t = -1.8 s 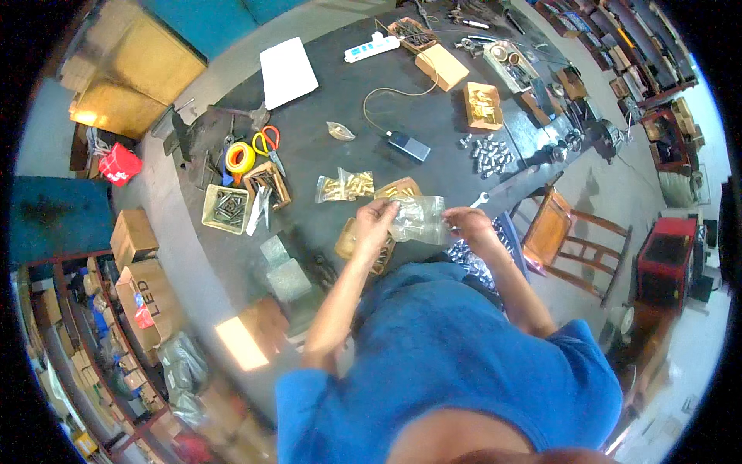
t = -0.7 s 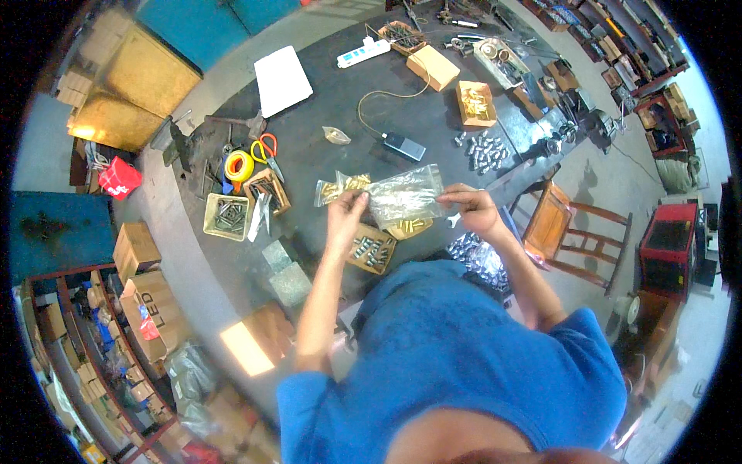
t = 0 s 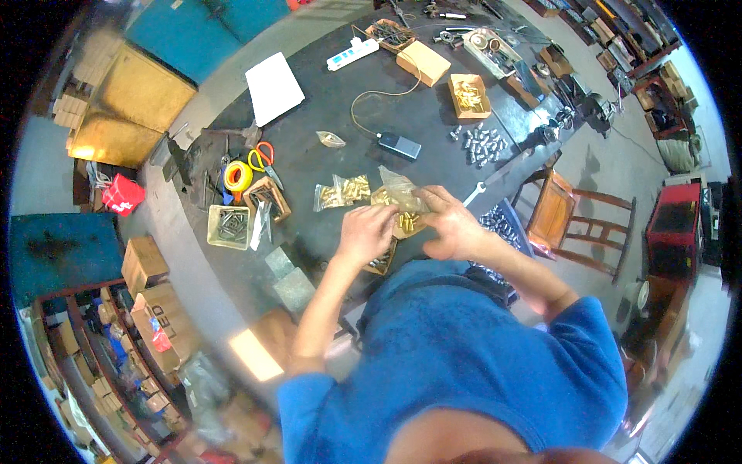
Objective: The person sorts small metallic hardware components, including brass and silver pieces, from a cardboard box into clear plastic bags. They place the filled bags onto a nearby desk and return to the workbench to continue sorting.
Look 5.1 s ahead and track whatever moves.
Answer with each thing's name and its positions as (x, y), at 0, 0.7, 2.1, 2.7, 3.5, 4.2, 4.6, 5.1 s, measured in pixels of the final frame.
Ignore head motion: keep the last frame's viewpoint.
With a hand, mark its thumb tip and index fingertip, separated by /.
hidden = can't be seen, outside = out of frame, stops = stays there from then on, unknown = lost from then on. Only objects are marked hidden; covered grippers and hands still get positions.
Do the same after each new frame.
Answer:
clear plastic zip bag: (402, 195) (405, 197) (406, 222) (414, 240) (391, 270) (396, 260) (339, 255) (354, 248)
shallow cardboard tray: (406, 219) (406, 219) (406, 219) (406, 219) (406, 219) (406, 219) (406, 219) (399, 206)
left hand: (392, 217)/(395, 210) (402, 227)/(403, 212) (404, 245)/(402, 242) (402, 257)/(402, 252) (387, 288)/(382, 281) (383, 274)/(383, 267) (341, 273)/(336, 268) (353, 266)/(352, 262)
right hand: (432, 241)/(423, 221) (423, 241)/(411, 226) (426, 252)/(420, 244) (434, 271)/(426, 260) (490, 300)/(488, 299) (493, 353)/(494, 353) (466, 262)/(467, 260) (437, 238)/(433, 231)

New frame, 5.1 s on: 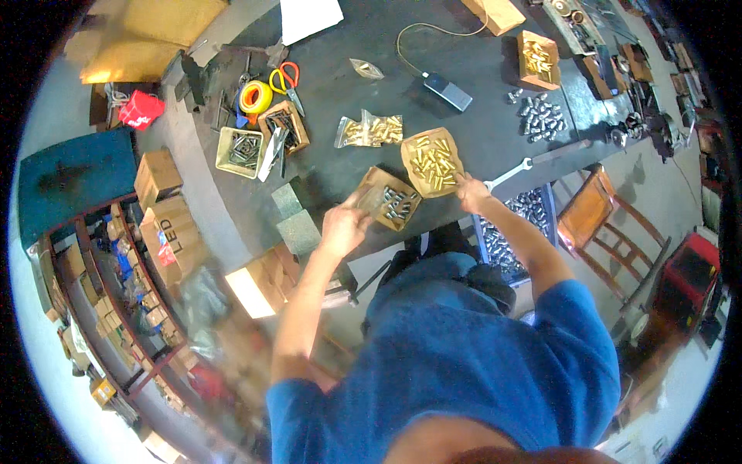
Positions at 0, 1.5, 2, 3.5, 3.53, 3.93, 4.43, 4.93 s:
clear plastic zip bag: (371, 200) (420, 215) (416, 207) (392, 192) (391, 193) (388, 195) (393, 204) (387, 195)
shallow cardboard tray: (432, 162) (435, 166) (435, 166) (435, 166) (435, 166) (435, 166) (445, 175) (438, 162)
left hand: (366, 220)/(366, 216) (415, 241)/(414, 235) (416, 239)/(412, 236) (395, 209)/(395, 199) (395, 209)/(395, 200) (389, 211)/(390, 204) (384, 211)/(383, 208) (383, 206)/(384, 199)
right hand: (465, 202)/(463, 193) (452, 202)/(445, 204) (435, 192)/(427, 198) (399, 126)/(395, 123) (396, 124)/(393, 121) (391, 120)/(385, 111) (475, 223)/(472, 211) (469, 194)/(471, 191)

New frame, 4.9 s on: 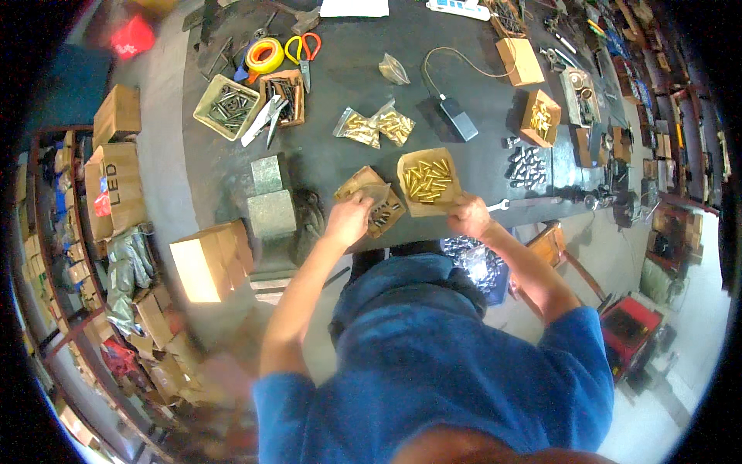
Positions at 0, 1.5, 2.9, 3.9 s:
shallow cardboard tray: (429, 181) (408, 213) (402, 211) (400, 211)
left hand: (366, 210)/(368, 203) (375, 224)/(380, 219) (376, 218)/(387, 199) (377, 221)/(389, 200)
right hand: (452, 219)/(455, 217) (440, 242)/(445, 232) (443, 235)/(445, 225) (438, 232)/(440, 221)

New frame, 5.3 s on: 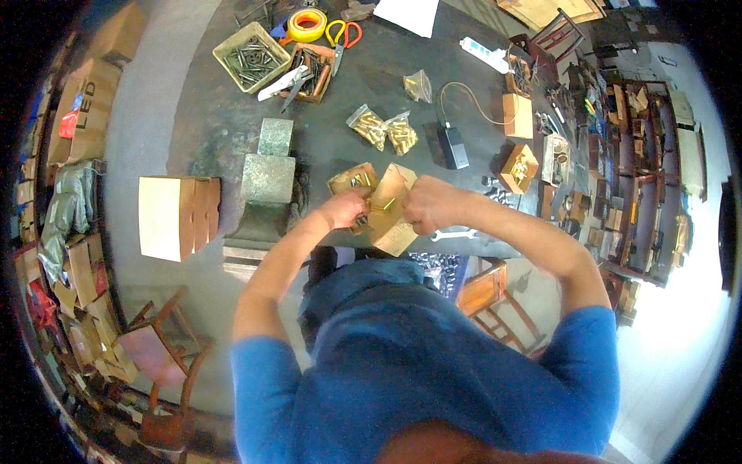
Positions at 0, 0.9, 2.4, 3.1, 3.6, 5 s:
shallow cardboard tray: (393, 209) (439, 192) (428, 179) stops
left hand: (359, 218)/(363, 215) (351, 211)/(360, 208) (336, 211)/(345, 207) (334, 221)/(348, 213) (330, 229)/(341, 222) (332, 226)/(342, 220)
right hand: (421, 223)/(424, 216) (457, 220)/(458, 218) (365, 229)/(364, 216) (355, 204)/(352, 194) (335, 186)/(342, 180) (353, 191)/(352, 190)

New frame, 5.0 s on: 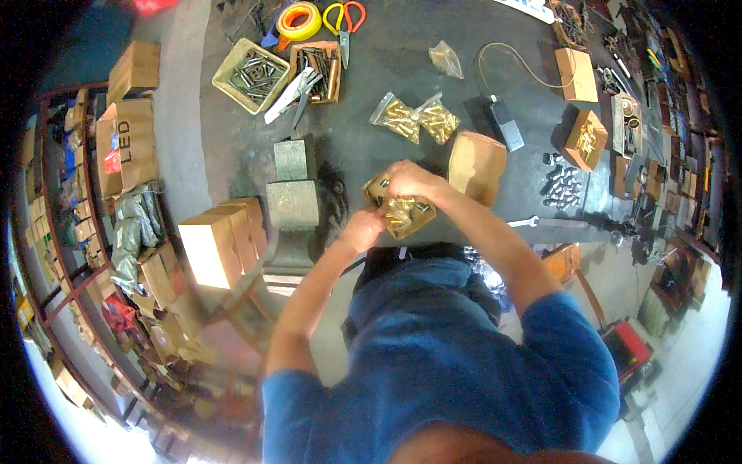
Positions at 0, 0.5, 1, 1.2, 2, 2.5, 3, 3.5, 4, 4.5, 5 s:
clear plastic zip bag: (401, 212) (397, 198) (399, 192) (400, 190) (403, 182) (401, 183) (386, 143) (383, 137) (387, 138) stops
left hand: (376, 229)/(385, 222) (384, 215)/(393, 210) (385, 201)/(390, 198) (386, 201)/(391, 199) (388, 187)/(390, 183) (375, 192)/(377, 188) (369, 150)/(366, 148) (368, 137)/(365, 134) (368, 143)/(368, 138) stops
right hand: (393, 191)/(393, 188) (408, 212)/(402, 209) (424, 219)/(420, 210) (430, 218)/(420, 205) (431, 208)/(423, 199) (430, 205)/(422, 191) (410, 164)/(401, 150) (408, 152)/(399, 139) (413, 148)/(406, 140) stops

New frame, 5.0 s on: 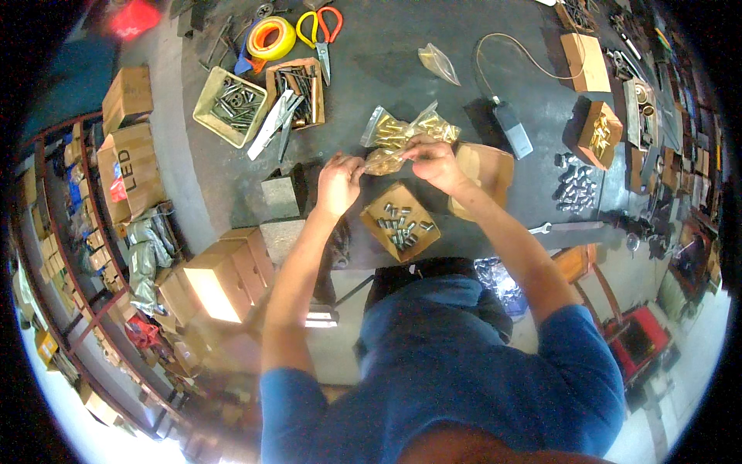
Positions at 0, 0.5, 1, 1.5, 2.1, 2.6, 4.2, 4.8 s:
left hand: (362, 168)/(360, 163) (364, 166)/(365, 161) (367, 165)/(369, 160) (372, 166)/(375, 158) (374, 166)/(377, 161) (374, 164)/(377, 160) (386, 164)/(390, 159) (380, 165)/(382, 162)
right hand: (415, 165)/(405, 159) (413, 166)/(404, 158) (413, 167)/(403, 159) (407, 169)/(400, 159) (407, 170)/(399, 160) (405, 169)/(400, 161) (405, 175)/(401, 167) (404, 175)/(402, 168)

